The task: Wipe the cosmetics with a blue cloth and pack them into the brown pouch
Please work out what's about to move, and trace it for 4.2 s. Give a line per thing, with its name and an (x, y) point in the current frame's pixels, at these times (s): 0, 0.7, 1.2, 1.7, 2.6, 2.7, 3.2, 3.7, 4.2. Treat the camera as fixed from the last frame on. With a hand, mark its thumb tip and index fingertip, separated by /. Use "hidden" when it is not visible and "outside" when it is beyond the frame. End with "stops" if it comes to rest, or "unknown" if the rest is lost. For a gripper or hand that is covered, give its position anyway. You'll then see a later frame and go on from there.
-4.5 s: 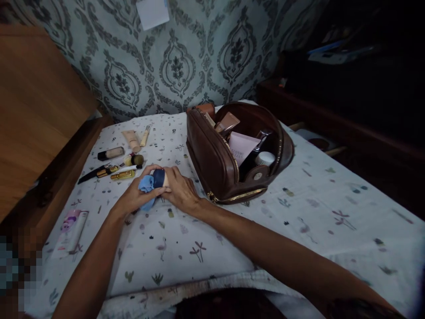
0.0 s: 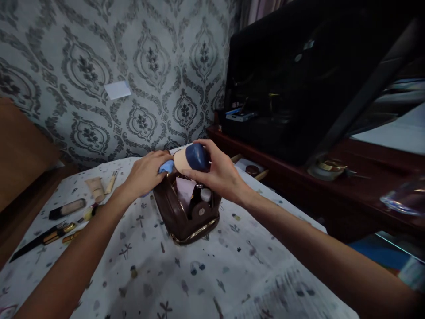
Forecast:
blue cloth: (167, 167) (170, 168) (161, 170) (160, 171) (151, 175) (152, 176) (160, 168) (162, 169) (163, 168)
beige bottle with navy cap: (191, 159) (198, 157) (174, 161) (168, 165) hidden hidden hidden hidden hidden
brown leather pouch: (188, 204) (191, 201) (193, 201) (192, 200) (192, 200) (192, 200) (194, 199) (195, 199) (198, 199)
left hand: (163, 169)/(174, 161) (170, 168)/(174, 160) (167, 169)/(168, 163) (169, 168)/(170, 160) (161, 171)/(160, 169) (161, 171)/(160, 169) (168, 165)/(169, 159) (172, 166)/(169, 161) (174, 167)/(170, 161)
right hand: (183, 171)/(191, 146) (192, 166)/(199, 142) (173, 171)/(171, 158) (174, 172)/(167, 164) (170, 161)/(170, 167) (175, 164)/(169, 165) (172, 160)/(164, 159) (176, 158)/(172, 162) (182, 164)/(177, 166)

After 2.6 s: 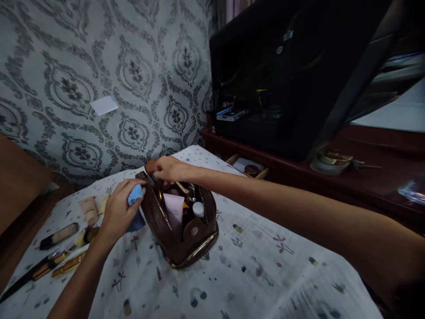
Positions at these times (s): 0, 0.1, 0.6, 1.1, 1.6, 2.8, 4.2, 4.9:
blue cloth: (135, 195) (136, 195) (144, 186) (148, 186) (148, 185) (149, 187) (136, 242) (94, 231)
brown leather pouch: (179, 220) (180, 220) (183, 218) (184, 218) (187, 218) (181, 213) (178, 208) (178, 208)
left hand: (145, 189)/(147, 185) (146, 189)/(147, 185) (152, 182)/(155, 174) (158, 182)/(156, 175) (160, 183)/(157, 176) (163, 186)/(157, 179) (140, 254)/(138, 230) (89, 241)/(92, 232)
right hand: (156, 176)/(158, 181) (162, 178)/(156, 179) (158, 174)/(150, 174) (162, 172)/(159, 176) (168, 178)/(163, 180) (179, 194)/(167, 192) (161, 187)/(156, 189) (121, 297)/(120, 306)

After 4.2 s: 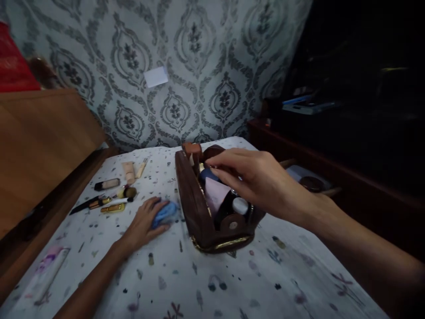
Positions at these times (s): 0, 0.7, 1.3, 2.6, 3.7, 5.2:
blue cloth: (165, 213) (132, 191) (143, 194) (145, 201) (145, 204) (114, 206)
round olive-brown compact: (131, 192) hidden hidden (142, 198) hidden (156, 187)
left hand: (166, 224)/(167, 203) (127, 197)/(130, 191) (140, 199)/(142, 193) (147, 204)/(143, 192) (140, 210)/(148, 189) (115, 204)/(120, 201)
right hand: (214, 170)/(206, 171) (150, 252)/(148, 258) (155, 254)/(148, 257) (158, 264)/(155, 265) (156, 258)/(148, 263) (157, 264)/(154, 265)

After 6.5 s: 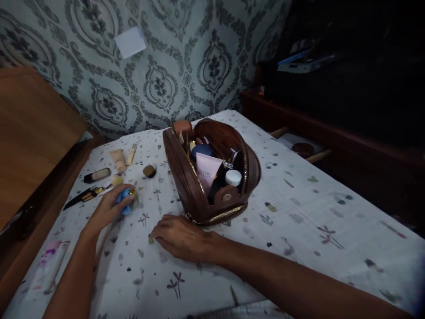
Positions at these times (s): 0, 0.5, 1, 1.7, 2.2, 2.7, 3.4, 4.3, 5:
blue cloth: (125, 200) (143, 209) (143, 216) (127, 231) (149, 222) (144, 217) (149, 214) (143, 209) (144, 213)
shiny gold tube: (131, 192) (155, 209) (153, 221) (142, 222) (152, 205) (146, 200) (161, 210) (154, 212) (149, 219)
left hand: (135, 194)/(134, 190) (153, 199)/(154, 195) (153, 205)/(154, 210) (140, 195)/(138, 212) (152, 203)/(161, 192) (151, 199)/(154, 195) (158, 217)/(153, 206) (144, 192)/(144, 206) (141, 194)/(145, 206)
right hand: (157, 239)/(155, 243) (153, 224)/(151, 208) (153, 235)/(153, 224) (149, 233)/(151, 224) (151, 215)/(160, 218) (153, 217)/(158, 216) (152, 213)/(156, 213) (151, 216)/(156, 209) (147, 235)/(155, 227)

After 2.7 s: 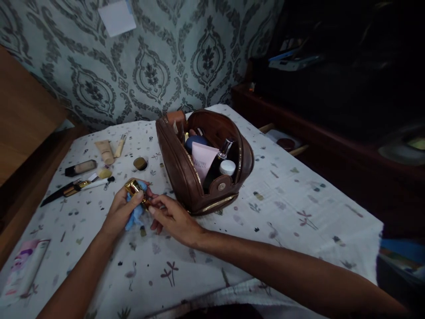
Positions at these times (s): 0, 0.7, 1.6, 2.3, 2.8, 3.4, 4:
blue cloth: (135, 209) (141, 206) (134, 201) (136, 205) (138, 203) (137, 209) (127, 225)
shiny gold tube: (138, 192) (154, 202) (147, 203) (142, 211) (147, 211) (151, 209) (153, 208)
left hand: (143, 191)/(146, 187) (151, 209)/(145, 198) (135, 183)/(135, 198) (133, 185)/(137, 198) (137, 193)/(144, 193) (140, 192)/(149, 192) (144, 228)/(148, 207)
right hand: (146, 209)/(151, 208) (145, 204)/(149, 204) (145, 207)/(149, 200) (140, 227)/(148, 219) (139, 229)/(146, 215) (144, 208)/(153, 207) (148, 215)/(143, 207)

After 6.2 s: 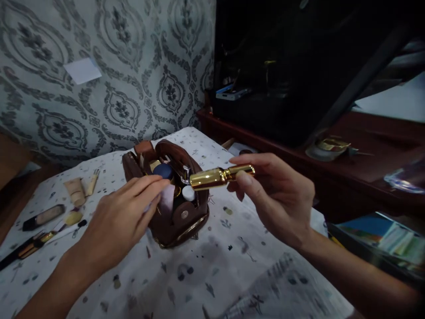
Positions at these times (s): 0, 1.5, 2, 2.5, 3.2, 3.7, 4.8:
blue cloth: hidden hidden (142, 208) (144, 204) (145, 232) (85, 233) (49, 253)
shiny gold tube: (221, 176) hidden (163, 178) (163, 178) hidden hidden hidden
pale pink squeeze tube: (167, 198) hidden (161, 211) (165, 205) (169, 196) stops
right hand: (235, 172)/(227, 163) (151, 181)/(145, 188) (160, 165)/(166, 176) (191, 190)/(193, 203) (182, 202)/(172, 207) (189, 224)/(168, 220) (120, 286)/(120, 296)

